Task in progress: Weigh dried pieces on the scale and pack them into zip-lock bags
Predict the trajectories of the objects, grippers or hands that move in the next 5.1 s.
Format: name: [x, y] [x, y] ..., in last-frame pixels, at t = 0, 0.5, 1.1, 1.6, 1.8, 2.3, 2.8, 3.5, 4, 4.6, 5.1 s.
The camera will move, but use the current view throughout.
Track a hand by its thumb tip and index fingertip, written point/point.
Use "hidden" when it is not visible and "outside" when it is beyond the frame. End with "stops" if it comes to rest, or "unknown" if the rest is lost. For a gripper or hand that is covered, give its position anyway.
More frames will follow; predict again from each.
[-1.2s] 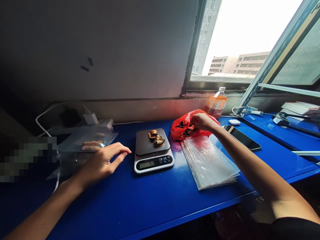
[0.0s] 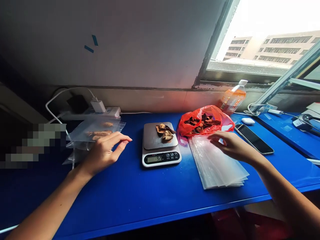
clear zip-lock bag: [218, 163] [218, 163] [214, 159] [221, 156] [229, 159] [129, 133] [124, 135] [126, 141] [132, 147] [136, 152] [136, 147]
left hand: [128, 141]/[131, 143] [124, 138]/[128, 141] [127, 139]/[130, 142] [126, 138]/[130, 141] [122, 134]/[127, 135] [134, 139]/[133, 140] [137, 149]/[132, 165] [136, 154]/[127, 169] [141, 170]/[139, 156] [145, 169]/[145, 138] [138, 163]/[138, 137]
right hand: [211, 141]/[208, 142] [204, 144]/[203, 141] [204, 141]/[205, 141] [211, 137]/[210, 140] [213, 132]/[214, 133] [147, 134]/[146, 123] [137, 153]/[143, 142] [142, 152]/[136, 154] [136, 171]/[136, 138] [143, 158]/[138, 156] [165, 135]/[167, 132]

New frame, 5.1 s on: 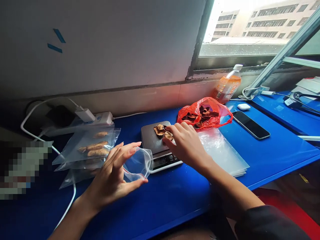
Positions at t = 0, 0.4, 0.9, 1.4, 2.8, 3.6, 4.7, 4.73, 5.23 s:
clear zip-lock bag: [138, 164] [139, 165] [138, 161] [138, 163] [139, 163] [135, 160] [131, 160] [131, 159] [133, 152]
dark dried peel strip: [169, 129] [169, 129] [169, 129] [169, 129] [169, 129] [169, 129] [136, 155] [134, 159] [131, 150]
pale dried peel piece: [168, 137] [167, 144] [134, 163] [133, 165] [136, 164] [133, 160] hidden hidden hidden
curled brown dried peel piece: [159, 129] [159, 129] [160, 129] [158, 132] [158, 133] [142, 153] [129, 161] [127, 161] [132, 168]
left hand: [142, 173]/[137, 151] [144, 173]/[139, 151] [142, 168]/[133, 151] [141, 170]/[137, 154] [143, 169]/[140, 153] [143, 168]/[128, 146] [139, 167]/[120, 146] [139, 168]/[118, 146] [124, 163]/[103, 136]
right hand: [165, 138]/[167, 134] [167, 145]/[166, 143] [156, 131]/[156, 124] [154, 128]/[151, 119] [164, 136]/[159, 134] [153, 157]/[146, 157] [140, 157]/[141, 155] [138, 160]/[140, 157] [145, 152]/[144, 154]

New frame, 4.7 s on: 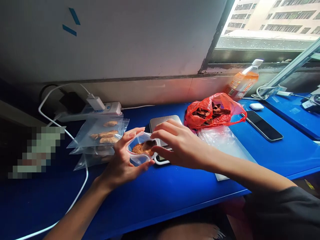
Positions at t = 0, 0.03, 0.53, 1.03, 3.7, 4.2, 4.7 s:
clear zip-lock bag: [142, 149] [142, 148] [146, 143] [147, 150] [103, 117] stops
dark dried peel strip: [149, 144] [146, 148] [146, 139] [154, 161] hidden hidden hidden
curled brown dried peel piece: [140, 150] [138, 150] [143, 157] [148, 166] hidden hidden hidden
left hand: [149, 157]/[135, 133] [150, 157]/[134, 133] [139, 150]/[120, 122] [126, 133]/[121, 131] [125, 123]/[126, 126] [117, 125]/[118, 127] [119, 125]/[120, 126]
right hand: [154, 146]/[155, 145] [152, 148]/[153, 146] [159, 142]/[159, 143] [170, 139]/[163, 132] [199, 112]/[203, 112] [198, 112]/[202, 114] [219, 101]/[217, 103]

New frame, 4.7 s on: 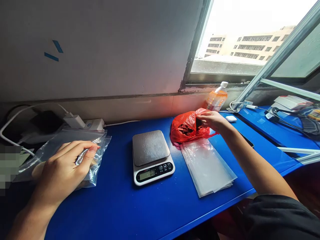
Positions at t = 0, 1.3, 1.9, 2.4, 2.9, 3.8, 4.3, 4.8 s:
clear zip-lock bag: [207, 165] [207, 165] [207, 165] [207, 165] [207, 165] [205, 167] [206, 173] [102, 216]
handful of dried peel pieces: [201, 122] [153, 150] stops
left hand: [95, 147]/[97, 148] [99, 150]/[102, 151] [105, 151]/[97, 158] [117, 157]/[115, 149] [123, 160]/[127, 150] [122, 160]/[126, 153] [121, 163]/[127, 157] [98, 207]/[108, 200]
right hand: [197, 117]/[196, 118] [156, 152]/[151, 140] [178, 141]/[174, 141] [189, 129]/[187, 129] [203, 149]/[196, 148] [196, 145]/[194, 143] [198, 142]/[194, 141] [143, 175]/[136, 173]

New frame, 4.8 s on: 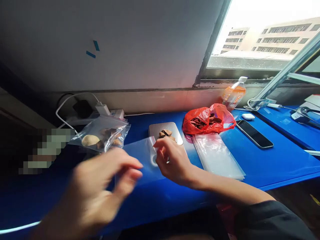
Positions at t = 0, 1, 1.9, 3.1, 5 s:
clear zip-lock bag: [138, 162] [132, 161] [129, 162] [142, 169] [136, 170]
left hand: [130, 165]/[134, 165] [148, 165]/[151, 174] [146, 162]/[141, 176] [154, 193]/[158, 158] [148, 155]/[132, 131]
right hand: [161, 151]/[155, 148] [151, 169]/[149, 160] [153, 165]/[150, 166] [150, 186]/[149, 149] [137, 145]/[142, 138]

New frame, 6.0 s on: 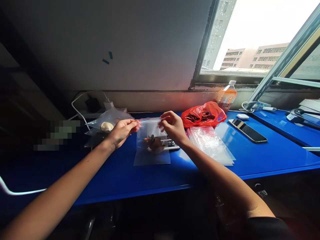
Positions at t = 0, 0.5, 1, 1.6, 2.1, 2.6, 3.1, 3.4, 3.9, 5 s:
clear zip-lock bag: [153, 141] [141, 150] [141, 152] [134, 143] [99, 113] [111, 118] [117, 122] [122, 122] stops
handful of dried peel pieces: [155, 143] [147, 149] [150, 153] [141, 140] [111, 118] [112, 119] [119, 120] stops
left hand: [141, 120]/[140, 124] [137, 120]/[136, 123] [139, 122]/[139, 121] [128, 113]/[128, 114] [69, 93]/[68, 90] [107, 103]/[99, 99] [117, 121]/[117, 114] [130, 120]/[132, 113] [145, 131]/[148, 130] [144, 131]/[146, 131]
right hand: [163, 122]/[161, 118] [150, 121]/[150, 112] [142, 123]/[137, 117] [156, 118]/[153, 119] [190, 105]/[183, 103] unknown

